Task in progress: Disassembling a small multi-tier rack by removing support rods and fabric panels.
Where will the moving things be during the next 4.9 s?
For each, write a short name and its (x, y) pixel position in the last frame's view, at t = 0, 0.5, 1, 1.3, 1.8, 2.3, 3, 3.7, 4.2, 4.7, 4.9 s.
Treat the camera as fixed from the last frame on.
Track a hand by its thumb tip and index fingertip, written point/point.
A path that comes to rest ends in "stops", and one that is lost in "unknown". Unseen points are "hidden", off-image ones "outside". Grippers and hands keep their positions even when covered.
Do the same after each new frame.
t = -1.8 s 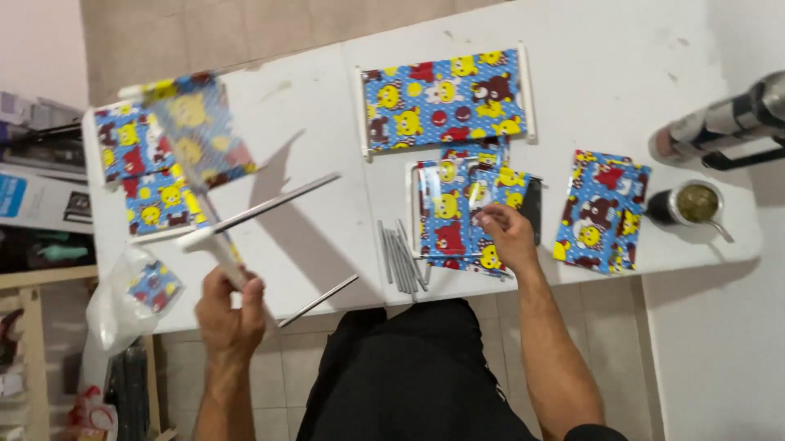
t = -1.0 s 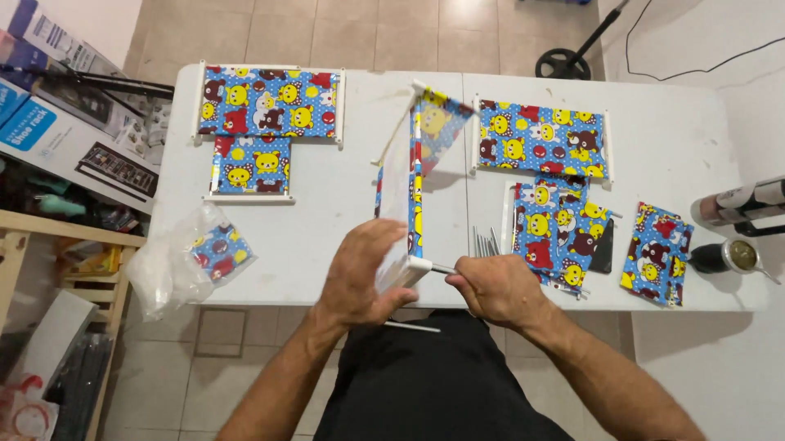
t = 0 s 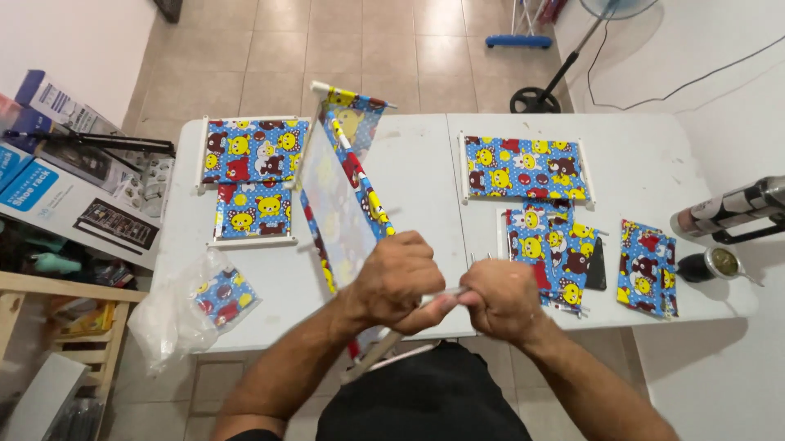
long cartoon fabric shelf panel with white ends: (343, 202) (353, 141) (375, 140) (385, 124) (199, 260) (312, 266) (374, 240) (349, 269) (300, 214) (290, 218) (307, 211)
small cartoon fabric sleeve: (353, 120) outside (479, 4) outside (206, 135) (336, 175) (379, 180) (312, 366) (287, 367) (301, 348) (307, 340)
metal support rod: (459, 292) (442, 343) (505, 311) (525, 301) (547, 290) (490, 276) hidden hidden hidden hidden hidden
metal support rod: (402, 356) hidden hidden hidden (351, 323) (416, 353) (443, 327) hidden hidden hidden hidden
left hand: (456, 297)/(420, 297) (447, 364)/(405, 335) (439, 379)/(416, 346) (446, 378)/(430, 342) (161, 310)/(153, 324) (256, 300)/(263, 314) (347, 180)/(354, 207) (452, 392)/(443, 353) (443, 288)/(421, 269) (435, 373)/(424, 347) (454, 305)/(420, 286)
right hand: (462, 301)/(471, 301) (452, 343)/(465, 344) (454, 332)/(476, 356) (452, 352)/(462, 351) (539, 301)/(534, 299) (494, 292)/(486, 282) (447, 340)/(449, 317) (445, 364)/(473, 394) (422, 290)/(430, 286) (429, 356)/(395, 350) (445, 299)/(448, 293)

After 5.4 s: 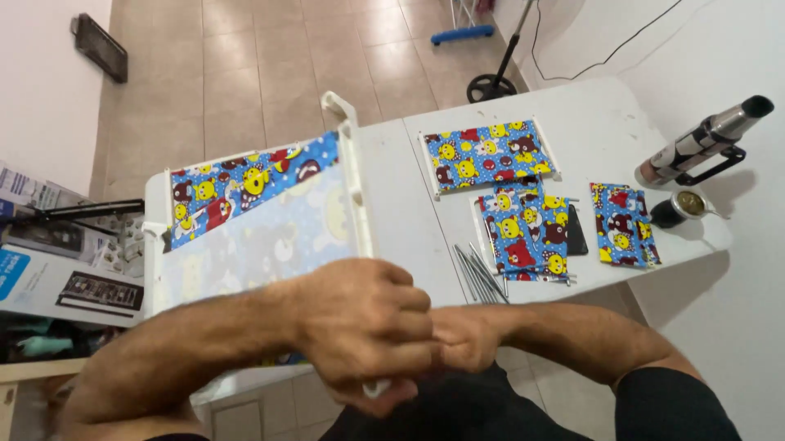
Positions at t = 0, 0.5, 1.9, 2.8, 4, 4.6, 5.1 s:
long cartoon fabric shelf panel with white ends: (258, 239) (274, 248) (295, 359) (229, 347) (368, 267) (340, 254) (348, 192)
small cartoon fabric sleeve: hidden hidden hidden (296, 371) (431, 199) (374, 151) (413, 176)
metal support rod: hidden hidden (407, 300) (506, 328) hidden hidden hidden
left hand: (418, 388)/(417, 355) (399, 373)/(405, 354) (398, 297)/(374, 292) (261, 279)/(237, 291) (413, 302)/(395, 305) (310, 230)/(289, 208) (348, 211)/(346, 205)
right hand: (415, 354)/(390, 361) (415, 354)/(413, 367) (400, 300)/(422, 313) (488, 308)/(492, 309) (452, 228)/(448, 232) (420, 176)/(418, 170) (472, 198)/(432, 190)

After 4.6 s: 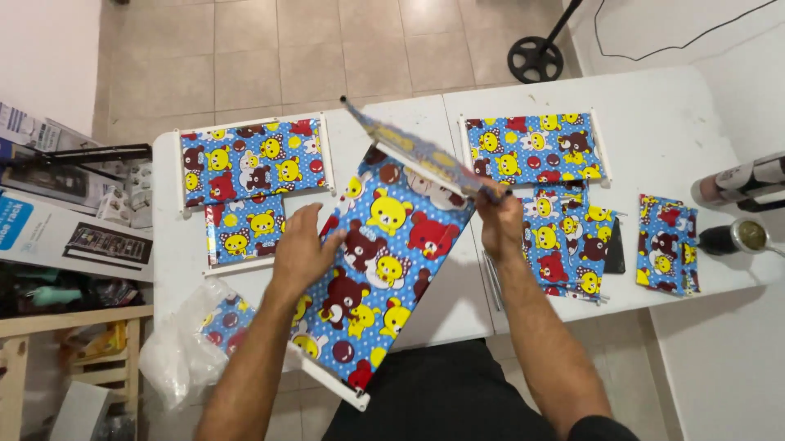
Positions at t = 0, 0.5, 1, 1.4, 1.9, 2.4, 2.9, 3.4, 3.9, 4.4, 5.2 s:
long cartoon fabric shelf panel with white ends: (374, 269) (393, 206) (342, 258) (441, 254) (486, 216) (473, 227) (460, 196) (423, 220) (396, 259) (322, 218) (310, 200)
small cartoon fabric sleeve: (423, 153) (473, 199) (392, 258) (484, 274) (592, 227) (656, 240) (664, 240) stops
metal support rod: hidden hidden (437, 164) (533, 194) (519, 169) (483, 172) (512, 209) (471, 281) (435, 360) hidden hidden
metal support rod: hidden hidden (452, 338) (542, 336) (555, 298) (532, 307) (526, 309) (465, 353) hidden hidden hidden
left hand: (343, 236)/(320, 208) (387, 221)/(387, 216) (344, 232)/(364, 243) (460, 284)/(444, 272) (501, 244)/(488, 237) (490, 250)/(476, 259) (495, 271)/(478, 269) (448, 308)/(419, 274) (432, 385)/(416, 357) (410, 323)/(383, 326) (440, 307)/(408, 312)
right hand: (475, 192)/(473, 183) (549, 249)/(495, 223) (398, 282)/(398, 279) (513, 263)/(502, 268) (627, 218)/(614, 234) (674, 235)/(676, 245) (651, 211)/(631, 202) (477, 283)/(475, 284) (434, 361)/(461, 391) (409, 331)/(431, 334) (450, 288)/(463, 301)

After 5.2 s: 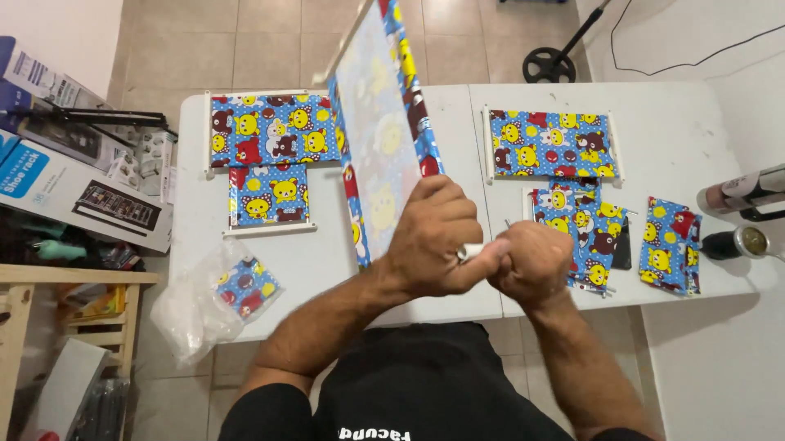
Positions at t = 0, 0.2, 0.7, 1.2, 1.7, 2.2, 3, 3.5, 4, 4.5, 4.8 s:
long cartoon fabric shelf panel with white ends: (386, 135) (369, 138) (382, 105) (542, 125) (320, 109) (306, 234) (382, 240) (363, 342) (348, 334) (338, 242) (331, 308)
metal support rod: hidden hidden hidden hidden (528, 233) (515, 290) hidden hidden hidden hidden hidden
metal support rod: hidden hidden hidden hidden (434, 297) (410, 324) (468, 298) hidden hidden hidden hidden
left hand: (505, 242)/(466, 252) (469, 268)/(435, 266) (474, 288)/(426, 273) (487, 378)/(485, 359) (367, 135)/(367, 167) (260, 303)/(248, 261) (350, 145)/(360, 181) (477, 324)/(468, 309) (474, 270)/(451, 270) (473, 323)/(453, 311) (454, 268)/(430, 265)
right hand: (494, 245)/(501, 262) (453, 268)/(454, 294) (454, 287)/(477, 288) (469, 366)/(487, 373) (531, 241)/(532, 251) (509, 299)/(513, 290) (438, 327)/(444, 307) (471, 300)/(469, 327) (454, 281)/(464, 301) (461, 310)/(473, 345) (448, 281)/(455, 288)

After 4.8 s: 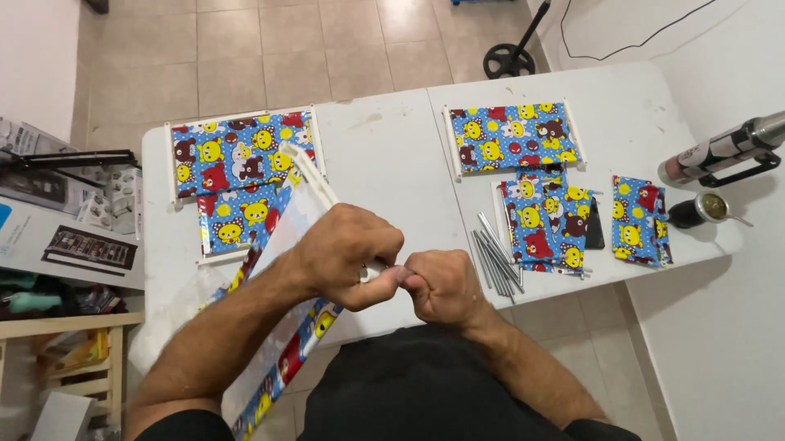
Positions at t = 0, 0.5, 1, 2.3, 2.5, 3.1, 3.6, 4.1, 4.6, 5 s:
long cartoon fabric shelf panel with white ends: (285, 325) (275, 261) (246, 288) (295, 336) (292, 260) (297, 335) (261, 345) (24, 159) (220, 170) (229, 201)
metal support rod: hidden hidden (359, 314) (428, 310) (435, 310) (395, 274) (418, 254) (499, 273) (512, 311) (506, 278)
left hand: (404, 269)/(382, 269) (398, 387)/(375, 360) (356, 326)/(329, 321) (394, 255)/(374, 253) (421, 289)/(401, 278) (392, 276)/(370, 274) (288, 219)/(279, 235) outside (265, 214)/(266, 210) (310, 275)/(309, 257)
right hand: (404, 283)/(418, 288) (393, 376)/(407, 392) (355, 323)/(370, 317) (390, 269)/(403, 277) (420, 287)/(424, 321) (376, 285)/(396, 291) (415, 254)/(432, 269) (493, 276)/(511, 294) (500, 310)/(519, 326) (499, 296)/(502, 286)

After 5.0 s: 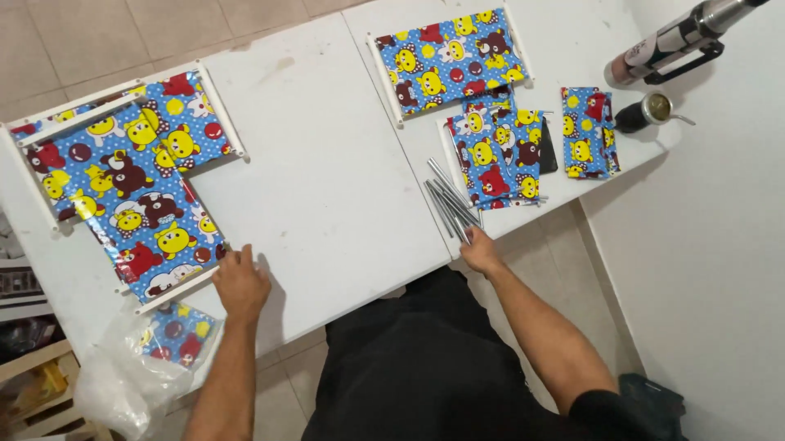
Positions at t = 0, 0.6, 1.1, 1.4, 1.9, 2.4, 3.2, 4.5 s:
small cartoon fabric sleeve: (481, 157) (481, 157) (482, 153) (509, 106) (545, 178) (573, 147) (580, 139) (580, 139)
white plastic side bracket: (451, 163) (451, 163) (458, 161) (509, 155) (497, 181) (435, 204) (468, 204) (340, 251)
metal support rod: (466, 225) (454, 179) hidden hidden hidden hidden hidden hidden
metal support rod: hidden hidden hidden hidden (578, 113) (466, 128) (482, 132) hidden
metal support rod: hidden hidden hidden hidden (576, 237) (505, 246) (535, 234) (408, 244)
left hand: (258, 272)/(251, 253) (382, 291)/(376, 278) (458, 226)/(448, 215) (470, 185)/(460, 175) (500, 175)/(507, 183) (441, 192)/(452, 199) (471, 195)/(480, 203) (329, 213)/(334, 211)
right hand: (461, 246)/(463, 234) (467, 184)/(467, 175) (492, 144)/(495, 140) (525, 138)/(521, 132) (575, 165)/(568, 166) (593, 134)/(587, 140) (569, 167)/(562, 159) (493, 179)/(497, 186)

